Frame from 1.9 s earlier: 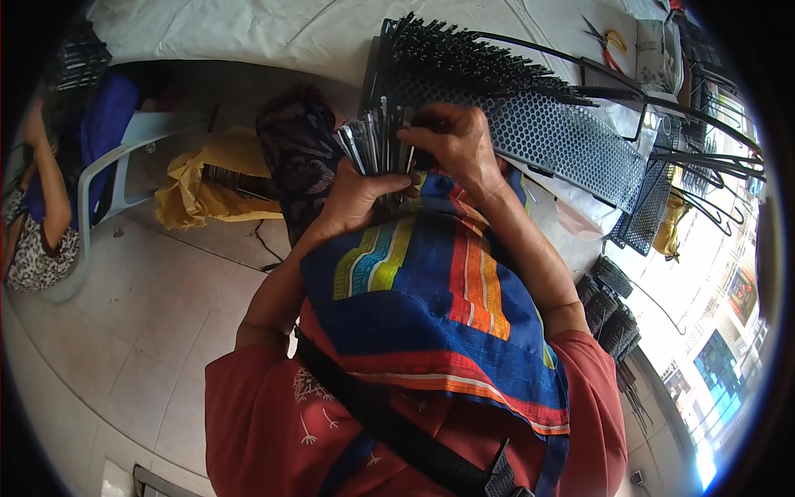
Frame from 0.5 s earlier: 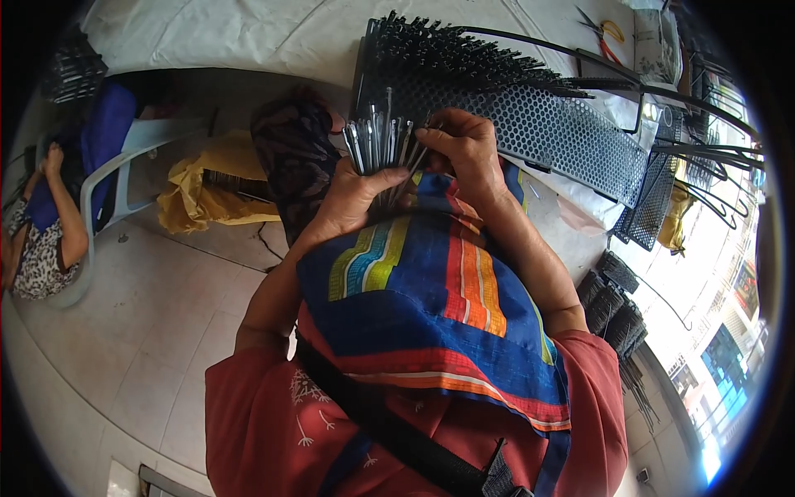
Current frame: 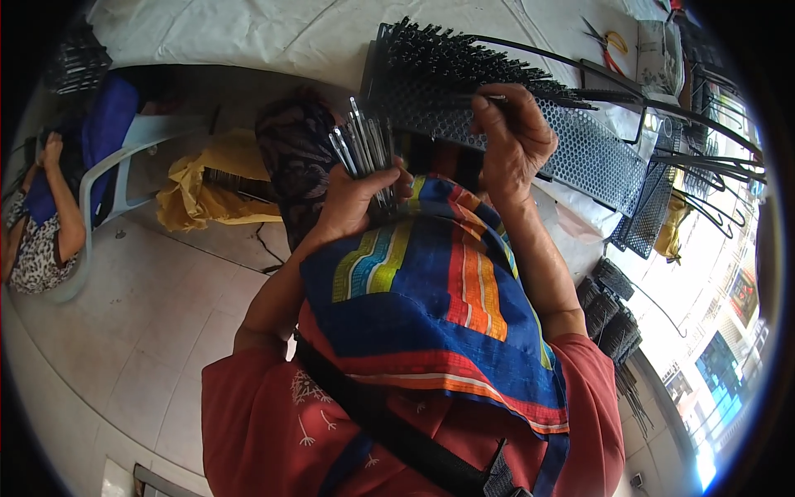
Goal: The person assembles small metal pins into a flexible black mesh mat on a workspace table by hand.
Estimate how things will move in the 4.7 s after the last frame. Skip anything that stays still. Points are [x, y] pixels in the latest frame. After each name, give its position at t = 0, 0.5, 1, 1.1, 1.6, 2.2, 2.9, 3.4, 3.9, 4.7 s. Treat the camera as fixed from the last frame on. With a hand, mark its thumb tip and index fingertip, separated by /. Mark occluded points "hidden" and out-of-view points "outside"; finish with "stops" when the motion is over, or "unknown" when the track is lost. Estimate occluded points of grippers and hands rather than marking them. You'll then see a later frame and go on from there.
bundle of thin metal pins: [368, 152] [381, 151] [383, 150] [385, 149] [383, 150] [381, 149] [391, 149] stops
thin metal pin: [465, 98] [436, 82] [412, 75] [405, 69] hidden hidden hidden hidden hidden hidden
thin metal pin: hidden [412, 148] [421, 154] [420, 154] [423, 154] [463, 106] [437, 75] [428, 75] hidden hidden
left hand: [395, 172]/[400, 160] [403, 180]/[407, 166] [404, 178]/[408, 165] [403, 177]/[409, 165] [406, 181]/[412, 165] [403, 170]/[407, 163] [409, 177]/[414, 167] [410, 177]/[416, 168] [412, 182]/[418, 166] [414, 173]/[414, 161]
right hand: [473, 101]/[477, 93] [451, 87]/[454, 79] [419, 79]/[426, 68] [412, 74]/[418, 63] [444, 133]/[453, 132] [474, 99]/[478, 94] [446, 78]/[451, 67] [433, 79]/[441, 66] [437, 131]/[447, 122] [453, 149]/[455, 145]

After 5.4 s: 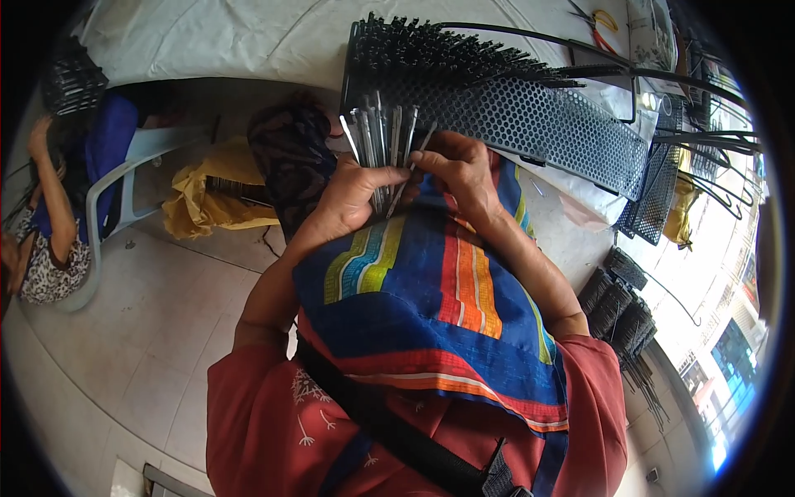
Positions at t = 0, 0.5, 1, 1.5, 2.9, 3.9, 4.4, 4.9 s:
bundle of thin metal pins: [381, 144] [383, 148] [362, 143] [367, 143] [380, 145] [391, 144] stops
thin metal pin: [411, 171] [417, 159] [423, 160] [456, 121] hidden hidden hidden hidden
thin metal pin: hidden hidden hidden hidden hidden [423, 138] [472, 102] [457, 82]
right hand: [417, 156]/[420, 155] [416, 144]/[424, 152] [433, 134]/[436, 141] [470, 112]/[472, 112] [426, 122]/[431, 111] [433, 142]/[437, 136] [477, 100]/[480, 96] [471, 87]/[477, 80]

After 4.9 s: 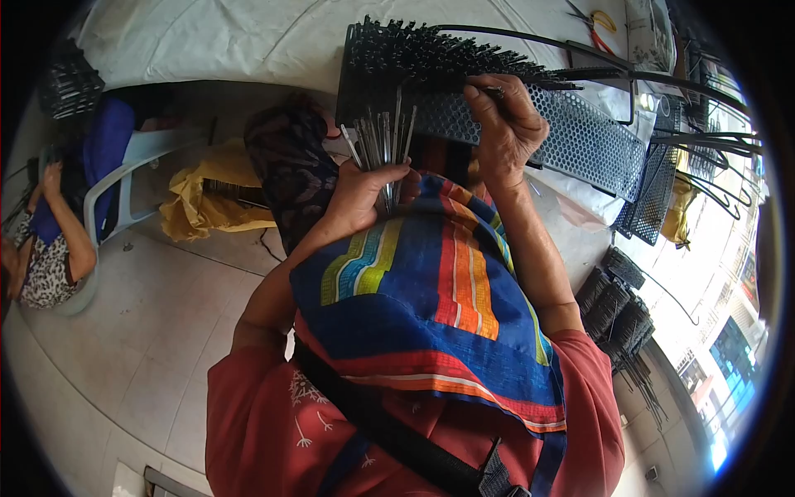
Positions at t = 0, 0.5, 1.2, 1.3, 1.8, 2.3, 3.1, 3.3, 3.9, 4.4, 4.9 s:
thin metal pin: [452, 86] [434, 80] hidden hidden hidden hidden hidden hidden hidden hidden hidden
thin metal pin: hidden hidden [427, 150] [445, 130] [453, 90] hidden hidden hidden hidden hidden hidden
thin metal pin: hidden hidden hidden hidden hidden hidden [425, 155] [446, 148] [432, 165] [436, 162] [440, 167]
left hand: [405, 166]/[406, 160] [404, 163]/[406, 159] [407, 168]/[410, 153] [405, 167]/[408, 154] [396, 151]/[404, 147] [400, 163]/[405, 157] [412, 174]/[417, 161] [406, 171]/[413, 161] [412, 176]/[418, 166] [424, 182]/[426, 168] [409, 166]/[411, 156]
right hand: [467, 91]/[473, 84] [443, 82]/[446, 70] [431, 134]/[433, 135] [464, 114]/[464, 114] [469, 95]/[475, 85] [455, 104]/[466, 81] [427, 130]/[428, 130] [457, 131]/[459, 130] [446, 164]/[449, 166] [437, 153]/[439, 160] [448, 149]/[448, 156]

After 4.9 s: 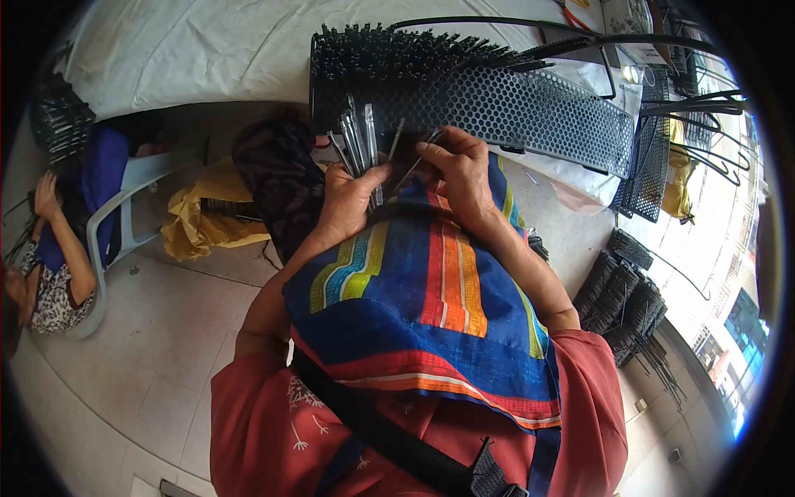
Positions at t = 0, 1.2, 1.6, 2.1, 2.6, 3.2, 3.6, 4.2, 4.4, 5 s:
bundle of thin metal pins: [360, 147] [358, 147] [360, 149] [350, 156] [309, 161] [323, 160] [325, 160] [316, 164] [332, 159] [357, 155]
thin metal pin: [416, 163] [440, 78] hidden hidden hidden hidden hidden hidden hidden hidden
thin metal pin: hidden hidden hidden [387, 153] [390, 114] [352, 83] [333, 81] hidden hidden hidden
left hand: [386, 166]/[388, 156] [378, 160]/[384, 154] [385, 169]/[390, 158] [380, 178]/[385, 166] [335, 167]/[340, 153] [346, 172]/[351, 160] [348, 174]/[353, 161] [349, 175]/[353, 160] [368, 178]/[371, 165] [379, 175]/[384, 172]
right hand: [422, 144]/[423, 151] [451, 84]/[453, 72] [409, 133]/[416, 124] [389, 137]/[392, 142] [404, 105]/[404, 98] [360, 87]/[361, 71] [338, 86]/[339, 73] [353, 127]/[363, 115] [366, 139]/[372, 135] [379, 141]/[379, 141]

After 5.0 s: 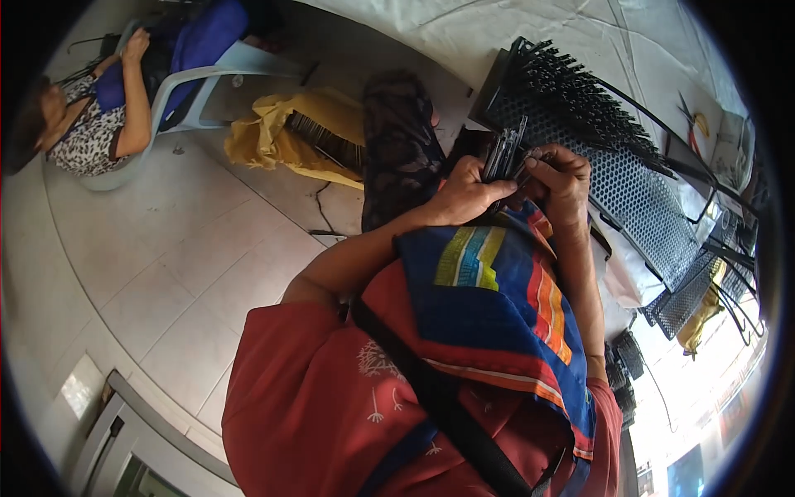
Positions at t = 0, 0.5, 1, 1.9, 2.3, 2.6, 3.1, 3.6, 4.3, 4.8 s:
bundle of thin metal pins: [503, 158] [489, 154] [466, 136] [485, 144] [482, 146] [481, 146] [480, 145] [474, 147] [477, 149] [493, 151]
thin metal pin: hidden hidden hidden [529, 173] [560, 118] [559, 114] [546, 99] hidden hidden hidden
left hand: [514, 185]/[518, 185] [507, 179]/[511, 174] [484, 147]/[492, 156] [500, 172]/[508, 164] [495, 166]/[503, 158] [495, 165]/[502, 157] [493, 159]/[502, 158] [490, 158]/[497, 154] [494, 162]/[500, 159] [507, 175]/[512, 168]
right hand: [530, 157]/[530, 158] [522, 153]/[520, 150] [530, 208]/[532, 194] [551, 153]/[549, 154] [580, 129]/[586, 122] [576, 126]/[580, 118] [554, 102]/[559, 94] [536, 108]/[542, 91] [529, 140]/[538, 135] [555, 148]/[553, 144]

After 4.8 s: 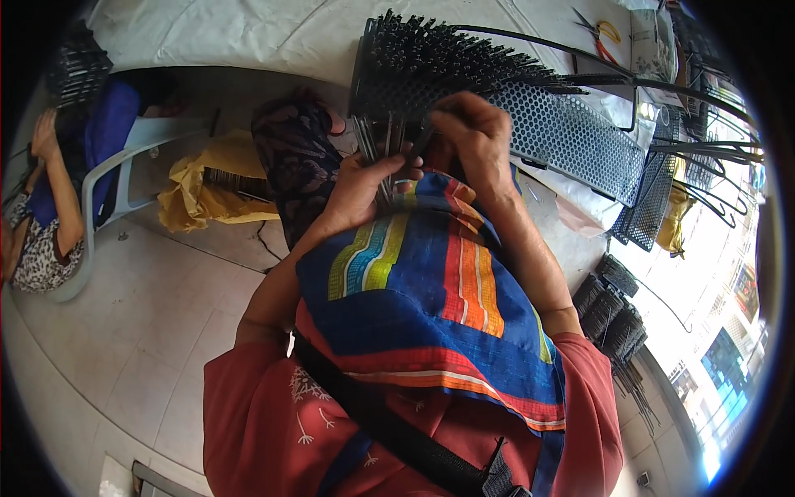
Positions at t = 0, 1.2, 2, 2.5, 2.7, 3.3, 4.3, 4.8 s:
bundle of thin metal pins: [381, 142] [392, 139] [385, 141] [399, 138] [397, 140] [391, 138] [396, 138] [401, 138]
thin metal pin: hidden hidden [477, 97] [480, 87] [473, 87] [439, 79] hidden hidden
thin metal pin: hidden hidden hidden hidden hidden [412, 131] [489, 90] [488, 91]
right hand: [437, 115]/[435, 112] [446, 110]/[450, 103] [485, 101]/[486, 97] [489, 92]/[494, 84] [481, 94]/[486, 85] [447, 85]/[448, 75] [494, 94]/[502, 87] [489, 99]/[498, 90]

